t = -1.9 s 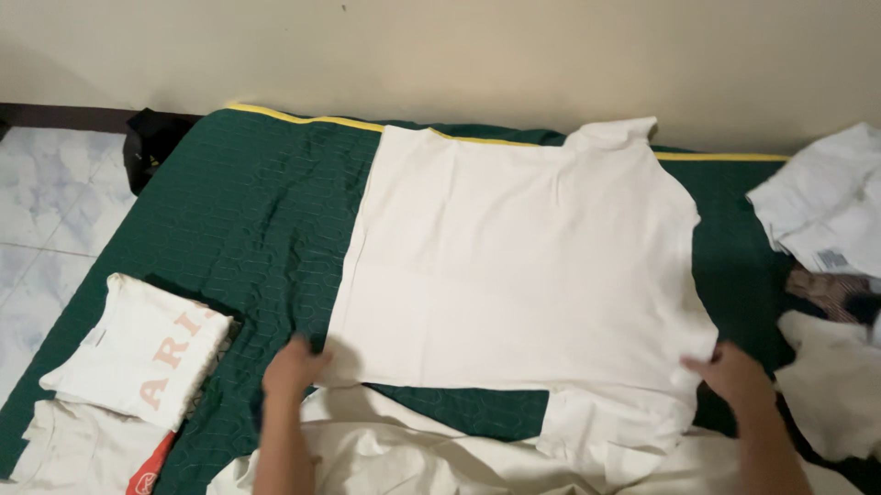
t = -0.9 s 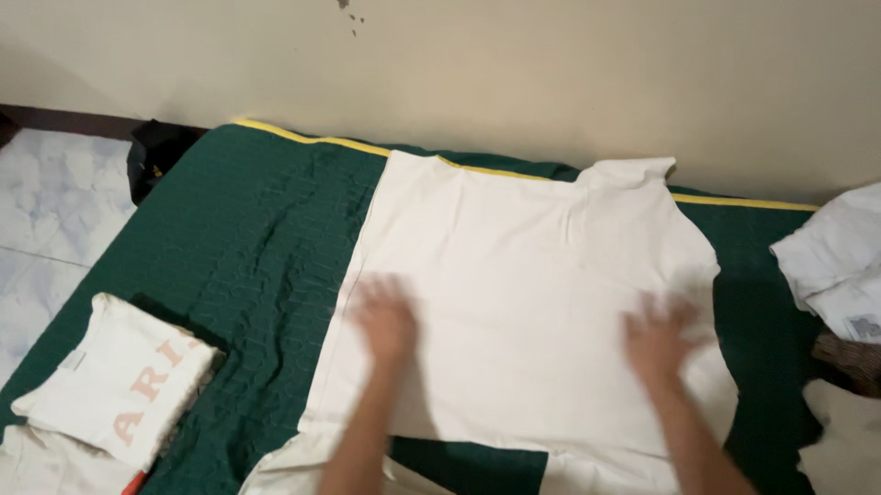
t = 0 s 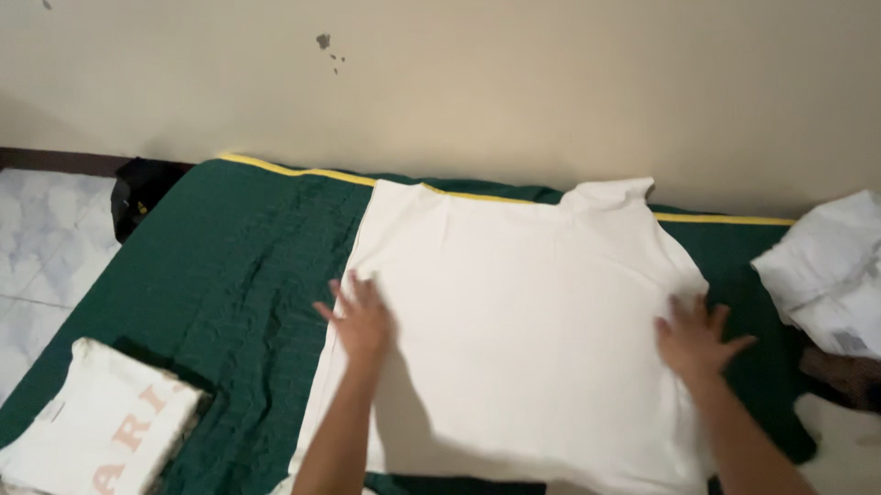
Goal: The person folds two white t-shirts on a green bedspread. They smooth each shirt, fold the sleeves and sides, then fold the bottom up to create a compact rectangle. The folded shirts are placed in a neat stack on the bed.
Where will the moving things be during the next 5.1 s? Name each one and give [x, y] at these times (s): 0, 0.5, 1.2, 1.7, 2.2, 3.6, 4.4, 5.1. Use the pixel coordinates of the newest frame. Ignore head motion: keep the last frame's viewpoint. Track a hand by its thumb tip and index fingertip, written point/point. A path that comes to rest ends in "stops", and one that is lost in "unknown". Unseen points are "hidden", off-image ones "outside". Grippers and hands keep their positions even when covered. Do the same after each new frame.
plain white t-shirt: [516, 337] [516, 337] [508, 340] [506, 376] [512, 380] [520, 355] stops
left hand: [385, 307]/[366, 280] [448, 394]/[430, 355] [297, 471]/[308, 435] outside/[254, 484] [275, 427]/[287, 425] [364, 357]/[361, 341] [324, 332]/[309, 327] [315, 408]/[293, 377]
right hand: [660, 319]/[677, 296] [568, 395]/[577, 360] outside/[666, 468] outside [744, 471]/[734, 482] [622, 384]/[628, 375] [658, 365]/[668, 363] [675, 396]/[687, 389]

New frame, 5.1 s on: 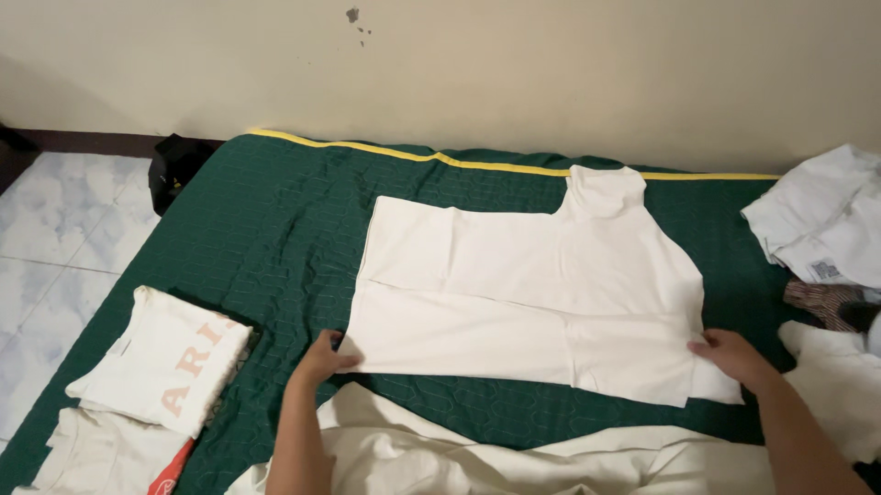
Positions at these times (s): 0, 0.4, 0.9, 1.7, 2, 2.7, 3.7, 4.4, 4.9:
left hand: [360, 355]/[339, 331] [408, 295]/[410, 284] [394, 274]/[402, 267] [388, 306]/[364, 286] [369, 347]/[356, 347] [360, 337]/[353, 336] [456, 298]/[449, 298] [584, 321]/[579, 305] [590, 355]/[587, 323]
right hand: [683, 342]/[694, 338] [650, 323]/[650, 310] [654, 312]/[656, 312] [501, 343]/[498, 316] [459, 345]/[468, 312] [417, 322]/[432, 292] [677, 329]/[684, 326] [662, 350]/[660, 311] [590, 348]/[586, 316]

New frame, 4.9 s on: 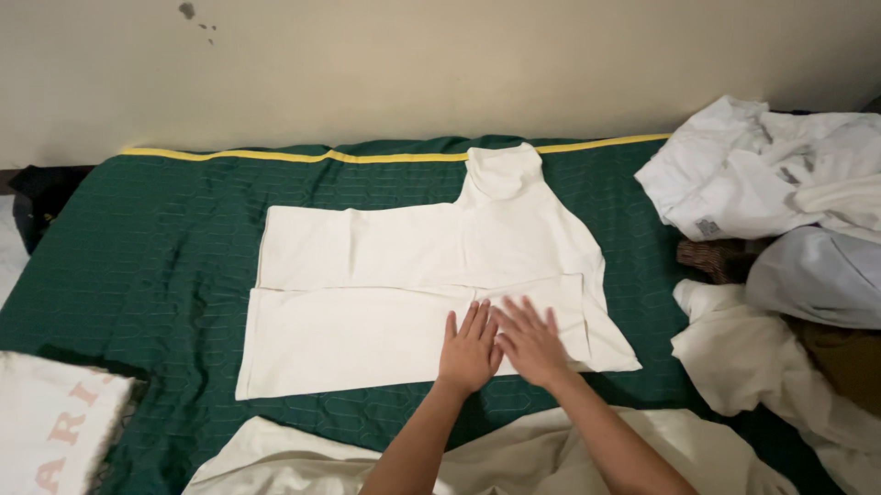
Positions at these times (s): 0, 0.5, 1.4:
left hand: [500, 345]/[495, 312] [494, 330]/[485, 312] [488, 324]/[488, 294]
right hand: [499, 337]/[494, 306] [581, 336]/[602, 320] [568, 303]/[567, 283]

